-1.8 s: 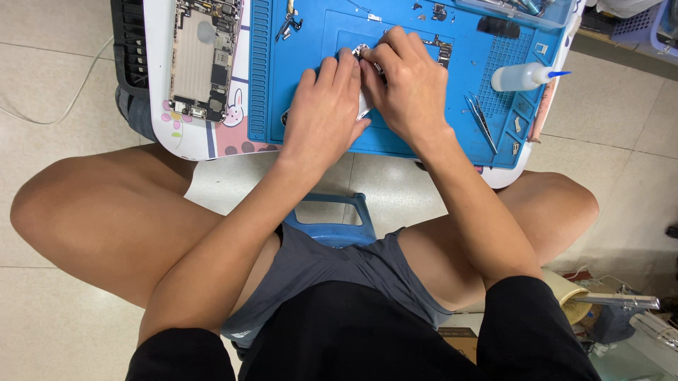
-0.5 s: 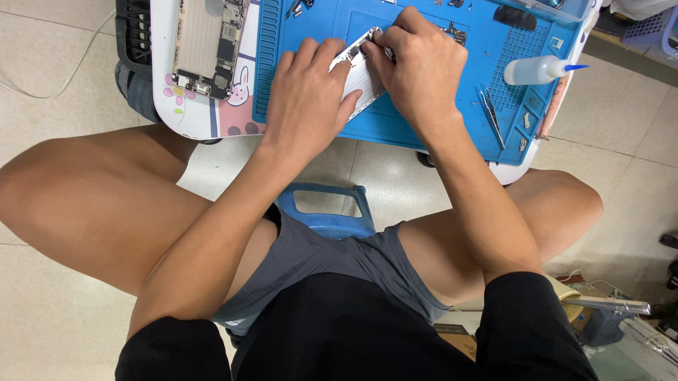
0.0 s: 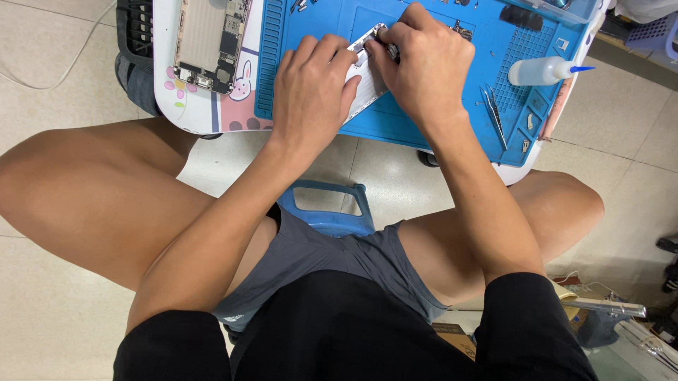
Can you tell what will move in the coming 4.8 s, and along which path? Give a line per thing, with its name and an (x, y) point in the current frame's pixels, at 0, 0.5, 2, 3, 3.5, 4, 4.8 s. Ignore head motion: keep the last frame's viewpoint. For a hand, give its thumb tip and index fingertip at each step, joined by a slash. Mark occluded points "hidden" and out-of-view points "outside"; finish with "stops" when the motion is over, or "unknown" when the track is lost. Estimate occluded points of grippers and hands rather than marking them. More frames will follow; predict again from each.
left hand: (356, 76)/(353, 59) (358, 63)/(350, 62) (356, 60)/(348, 54) (363, 61)/(351, 53) (362, 61)/(352, 49) (362, 57)/(353, 47) (363, 55)/(358, 45)

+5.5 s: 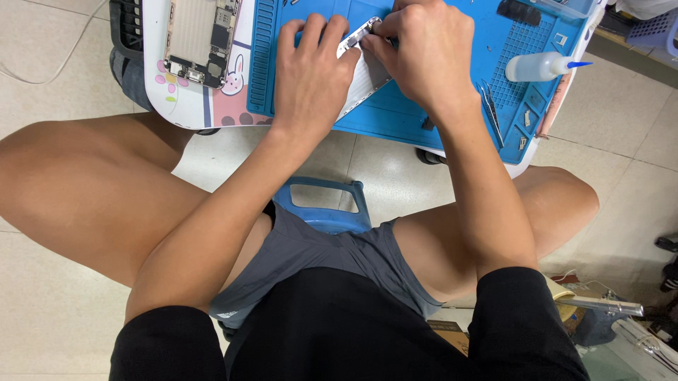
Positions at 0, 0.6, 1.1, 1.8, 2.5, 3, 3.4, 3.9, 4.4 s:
silver phone back housing: (344, 72) (345, 70) (346, 70) (350, 67) (356, 67) (362, 64) (361, 65) (374, 70) (370, 69)
left hand: (343, 48)/(348, 57) (341, 48)/(349, 55) (355, 54)/(366, 33) (378, 70)/(365, 35) (400, 102)/(380, 22) (396, 81)/(385, 31) (392, 88)/(397, 37) (396, 98)/(421, 53) (395, 108)/(421, 49)
right hand: (369, 34)/(385, 36) (377, 36)/(380, 34) (373, 35)/(379, 35) (507, 75)/(508, 62) (503, 110)/(505, 104) (484, 118)/(487, 110) (525, 108)/(522, 107) (480, 126)/(480, 128) (465, 126)/(465, 130)

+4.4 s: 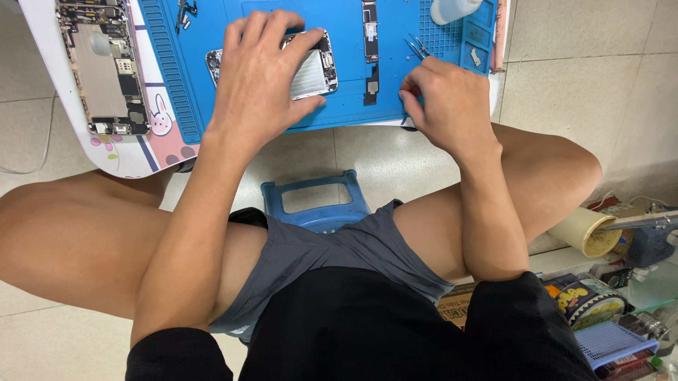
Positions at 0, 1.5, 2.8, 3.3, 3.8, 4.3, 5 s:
silver precision screwdriver: hidden hidden hidden outside outside (378, 27) (361, 13)
left hand: (323, 97)/(319, 31) (336, 109)/(345, 104) (317, 51)/(321, 50) (320, 55)/(317, 41) (317, 48)/(309, 45) (316, 47)/(310, 43) (312, 46)/(306, 43)
right hand: (406, 89)/(408, 94) (348, 99)/(357, 100) outside outside outside (357, 25)/(368, 22) outside/(348, 8)

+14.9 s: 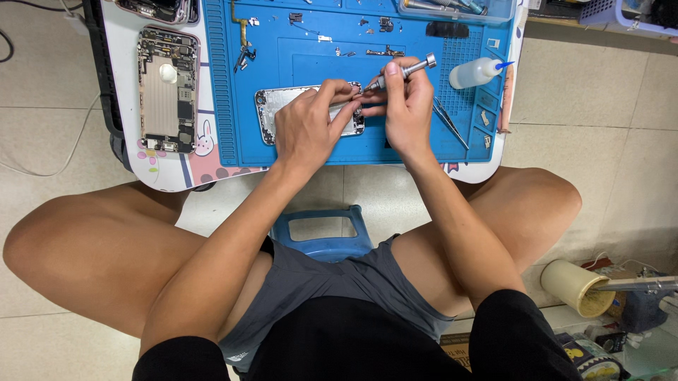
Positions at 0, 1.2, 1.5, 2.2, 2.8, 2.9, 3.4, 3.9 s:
silver precision screwdriver: (393, 77) (387, 72) (388, 72) (387, 72) (378, 74) (380, 71) (379, 66) (377, 73)
right hand: (390, 67)/(384, 73) (376, 69)/(376, 71) (376, 69)/(376, 71) (374, 69)/(375, 71) (361, 69)/(367, 68) (361, 68)/(369, 54) (377, 59)/(374, 50) (357, 62)/(376, 67)

